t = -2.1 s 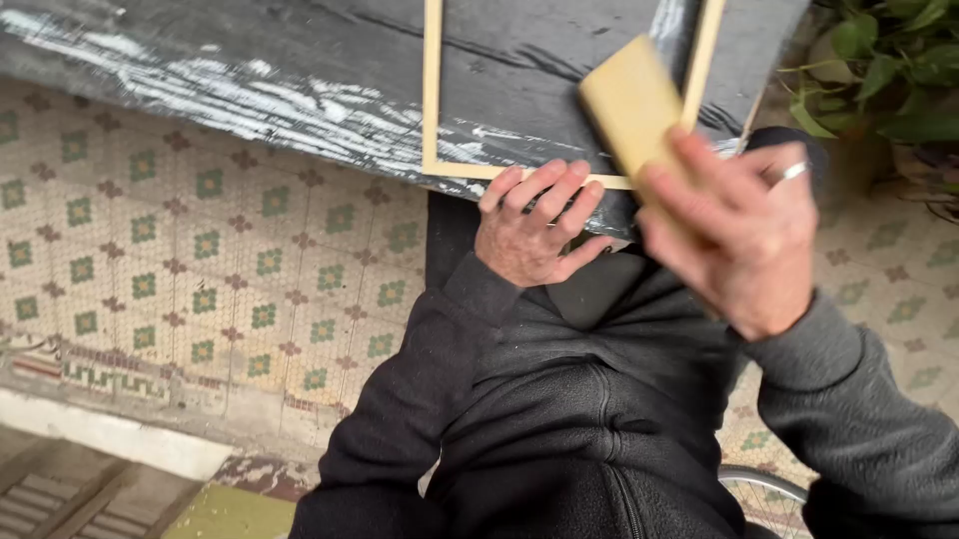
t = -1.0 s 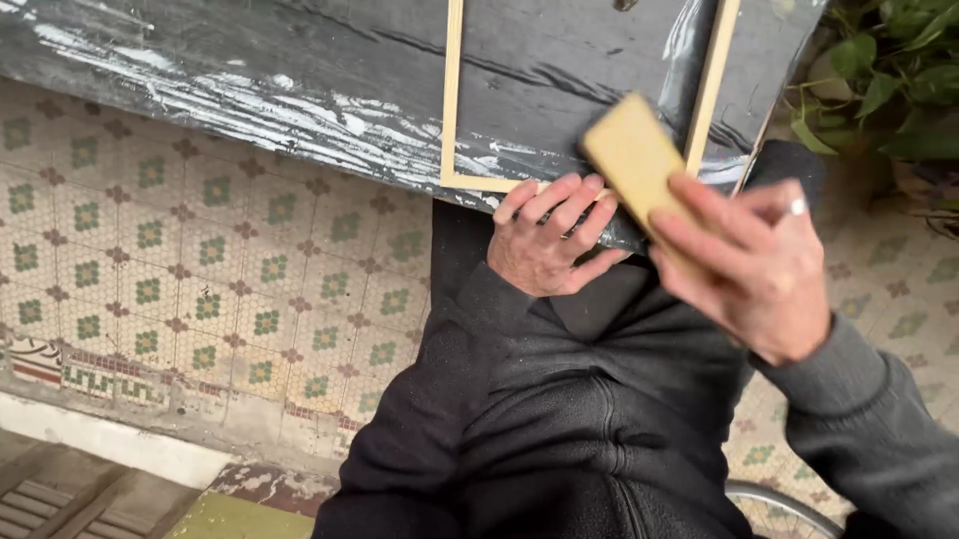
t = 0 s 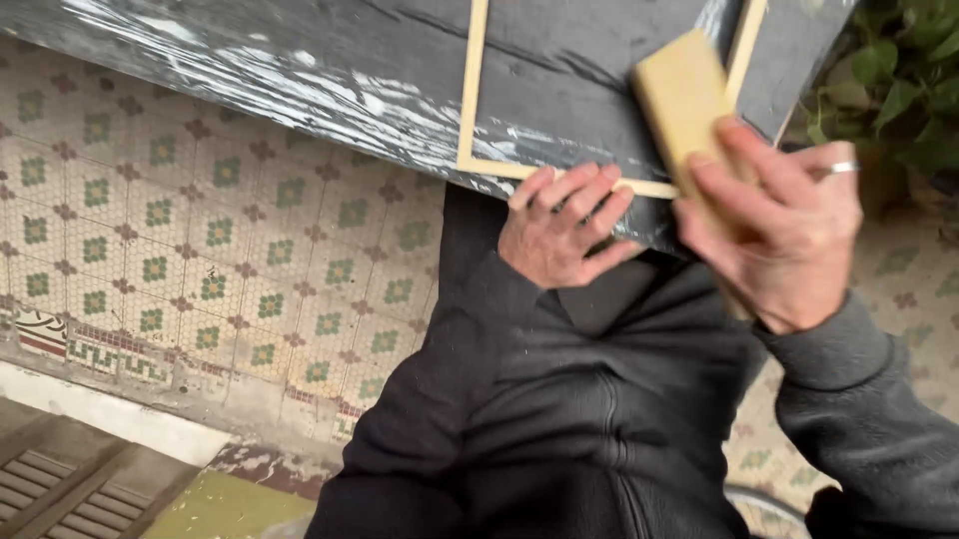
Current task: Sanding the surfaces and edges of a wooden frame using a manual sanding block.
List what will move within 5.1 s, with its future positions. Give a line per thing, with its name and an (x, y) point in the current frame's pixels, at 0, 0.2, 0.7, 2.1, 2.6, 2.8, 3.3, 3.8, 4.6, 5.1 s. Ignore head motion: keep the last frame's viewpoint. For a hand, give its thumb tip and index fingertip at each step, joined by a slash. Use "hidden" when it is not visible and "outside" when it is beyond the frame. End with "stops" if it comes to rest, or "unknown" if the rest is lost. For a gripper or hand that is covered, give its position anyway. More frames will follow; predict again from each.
rectangular wooden frame: (607, 72) (620, 48) (614, 51) (611, 50) (609, 55) (599, 52) (593, 63) (592, 68) (595, 70) (603, 61)
yellow sanding block: (707, 162) (752, 158) (745, 188) (757, 165) (771, 196) (728, 225) (699, 216) (684, 190) (690, 182) (726, 170)
right hand: (688, 206)/(700, 164) (723, 202)/(740, 157) (721, 232)/(738, 190) (741, 214)/(754, 164) (760, 243)/(769, 198) (717, 279)/(719, 232) (689, 266)/(691, 220) (661, 237)/(674, 191) (672, 230)/(687, 181) (702, 216)/(723, 162)

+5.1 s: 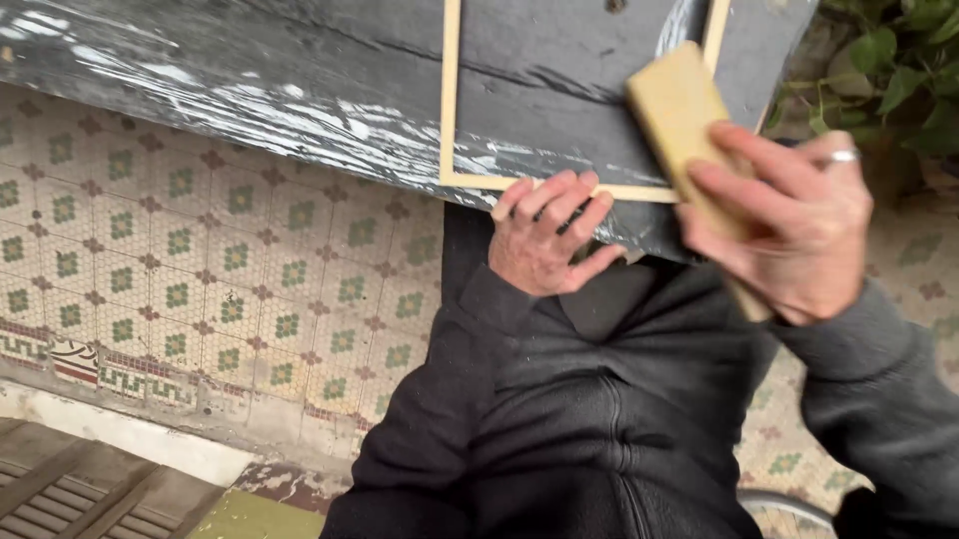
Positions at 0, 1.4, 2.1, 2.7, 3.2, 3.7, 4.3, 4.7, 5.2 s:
rectangular wooden frame: (580, 72) (576, 81) (588, 58) (596, 53) (591, 46) (577, 57) (585, 50) (625, 19) (611, 51)
yellow sanding block: (706, 174) (690, 193) (737, 224) (750, 203) (717, 224) (678, 214) (711, 244) (942, 237) (940, 259)
left hand: (620, 252)/(610, 204) (621, 253)/(610, 206) (622, 248)/(609, 194) (622, 249)/(610, 197) (630, 248)/(613, 198) (628, 253)/(614, 204) (626, 252)/(610, 201) (730, 189)/(697, 105) (642, 188)/(661, 143)
right hand: (686, 220)/(701, 166) (683, 243)/(685, 192) (731, 272)/(732, 226) (745, 247)/(752, 206) (736, 288)/(718, 232) (689, 273)/(681, 223) (709, 300)/(710, 257) (924, 273)/outside (944, 285)/outside

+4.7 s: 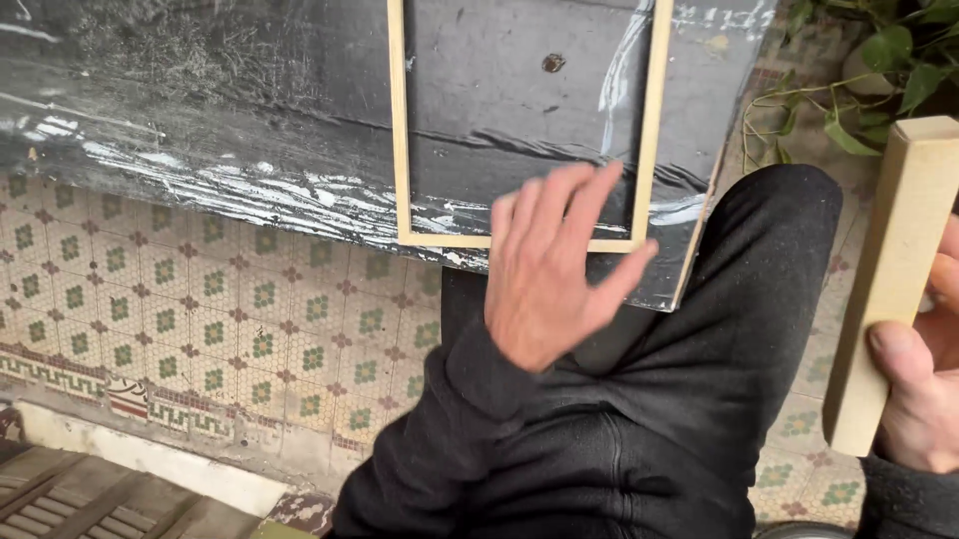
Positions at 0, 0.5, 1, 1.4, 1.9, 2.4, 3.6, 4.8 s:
rectangular wooden frame: (527, 93) (522, 121) (483, 133) (483, 133) (481, 136) (490, 129) (474, 134) (491, 119)
yellow sanding block: (893, 284) (885, 313) (725, 257) (655, 256) (667, 223) (705, 230) (628, 255) (702, 259)
left hand: (651, 249)/(610, 168) (573, 246)/(584, 204) (588, 317)/(575, 242) (610, 298)/(565, 212) (615, 306)/(566, 218) (613, 310)/(567, 217) (610, 302)/(560, 217) (610, 301)/(560, 209)
right hand: (875, 324)/(924, 237) (887, 342)/(926, 264) (700, 296)/(716, 245) (658, 308)/(660, 259) (654, 278)/(650, 230) (663, 280)/(667, 227) (638, 303)/(640, 258) (679, 292)/(678, 246)

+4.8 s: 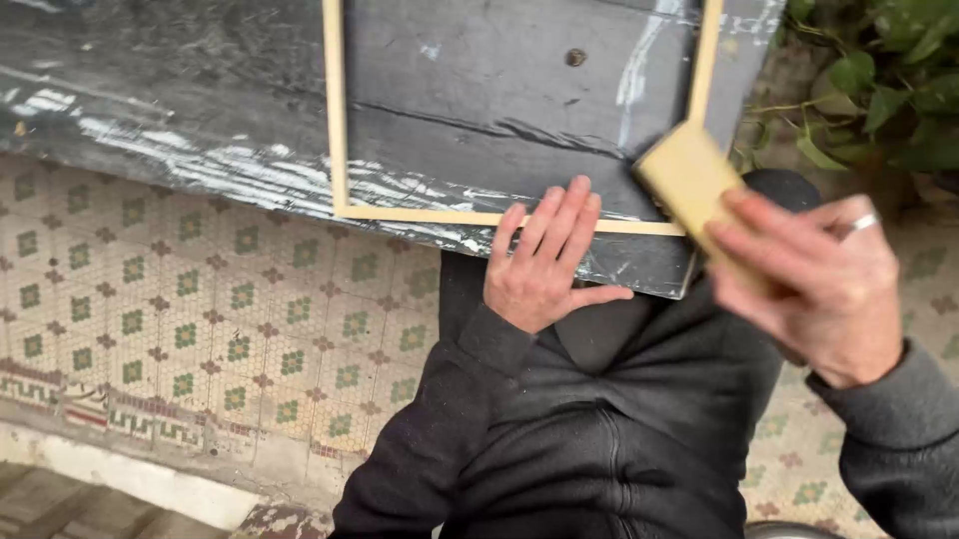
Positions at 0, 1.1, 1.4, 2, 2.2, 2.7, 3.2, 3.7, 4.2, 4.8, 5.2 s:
rectangular wooden frame: (518, 96) (517, 91) (519, 87) (501, 94) (513, 90) (500, 83) (493, 93) (507, 102) (510, 99) (492, 100) (504, 91)
yellow sanding block: (727, 231) (729, 214) (730, 198) (698, 185) (730, 223) (688, 241) (658, 231) (685, 209) (707, 203) (661, 201) (696, 243)
left hand: (629, 278)/(584, 186) (631, 282)/(581, 185) (630, 281)/(585, 188) (626, 278)/(583, 188) (623, 275)/(578, 181) (620, 269)/(572, 179) (618, 274)/(574, 184) (603, 279)/(583, 217) (600, 280)/(582, 217) (595, 272)/(574, 209) (593, 270)/(574, 204)
right hand: (702, 265)/(705, 217) (696, 251)/(703, 199) (692, 239)/(699, 181) (666, 247)/(671, 198) (706, 257)/(706, 211) (697, 274)/(696, 221) (663, 274)/(667, 223) (676, 266)/(680, 214) (675, 265)/(680, 210) (667, 263)/(665, 213) (692, 276)/(698, 228)

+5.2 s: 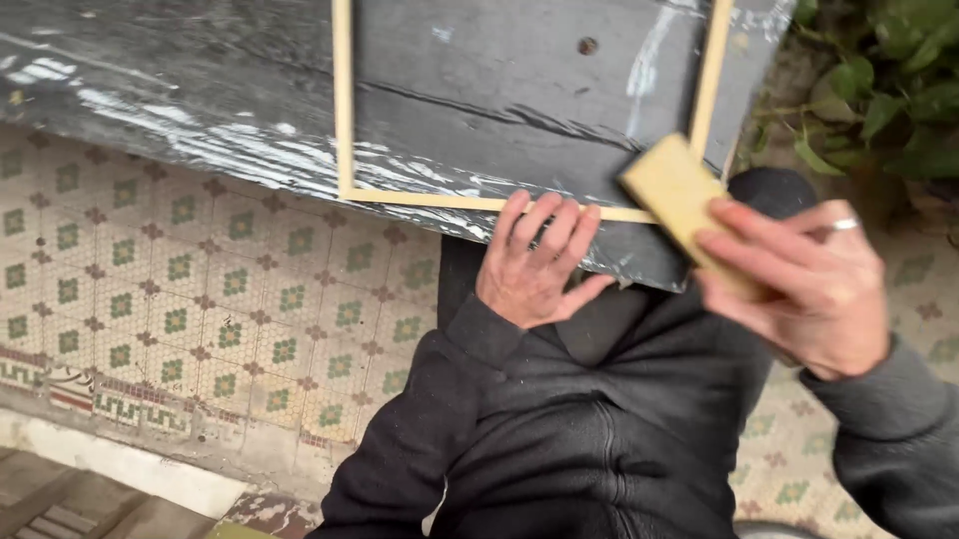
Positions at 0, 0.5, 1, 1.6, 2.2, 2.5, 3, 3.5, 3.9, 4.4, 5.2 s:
yellow sanding block: (710, 240) (669, 238) (665, 203) (682, 241) (718, 243) (726, 240) (694, 246) (865, 294) (820, 296) (819, 306) (789, 311)
left hand: (604, 266)/(590, 199) (605, 263)/(591, 198) (603, 269)/(591, 204) (601, 263)/(588, 200) (605, 265)/(589, 199) (601, 267)/(584, 200) (605, 268)/(585, 201) (615, 277)/(587, 197) (648, 285)/(653, 231) (675, 288)/(661, 222) (682, 269)/(691, 209)
right hand: (705, 272)/(713, 225) (673, 272)/(682, 222) (659, 252)/(665, 202) (688, 276)/(696, 229) (719, 278)/(721, 231) (730, 275)/(730, 229) (714, 279)/(712, 236) (859, 338)/(833, 312) (812, 328)/(827, 279) (806, 338)/(832, 289) (814, 333)/(812, 294)

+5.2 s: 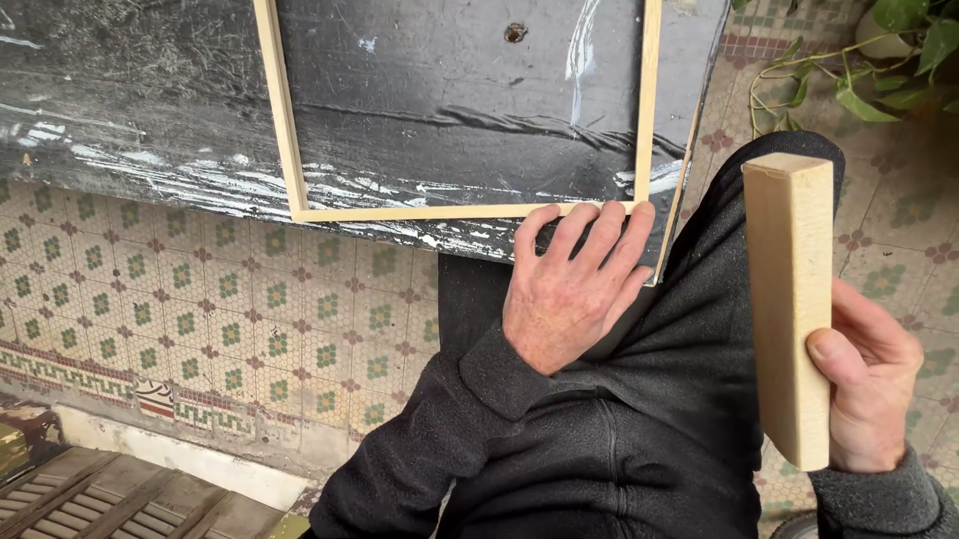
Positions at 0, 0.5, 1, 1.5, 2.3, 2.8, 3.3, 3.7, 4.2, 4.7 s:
rectangular wooden frame: (468, 87) (462, 84) (477, 96) (479, 119) (490, 123) (489, 126) (499, 124) (495, 110) (497, 118) (495, 127)
yellow sanding block: (790, 308) (815, 302) (867, 297) (600, 237) (600, 245) (601, 227) (615, 211) (641, 261) (619, 271) (597, 266)
left hand: (643, 273)/(642, 210) (658, 202)/(631, 154) (504, 291)/(513, 246) (547, 279)/(536, 247) (564, 275)/(547, 238) (563, 279)/(548, 241) (565, 282)/(549, 244) (558, 272)/(542, 233) (563, 278)/(545, 239) (561, 280)/(546, 242)
right hand: (816, 336)/(820, 288) (842, 317)/(818, 259) (932, 346)/(874, 252) (609, 294)/(590, 243) (625, 293)/(609, 245) (629, 289)/(619, 243) (631, 277)/(629, 233) (633, 311)/(621, 264) (625, 316)/(609, 269) (615, 304)/(597, 263)

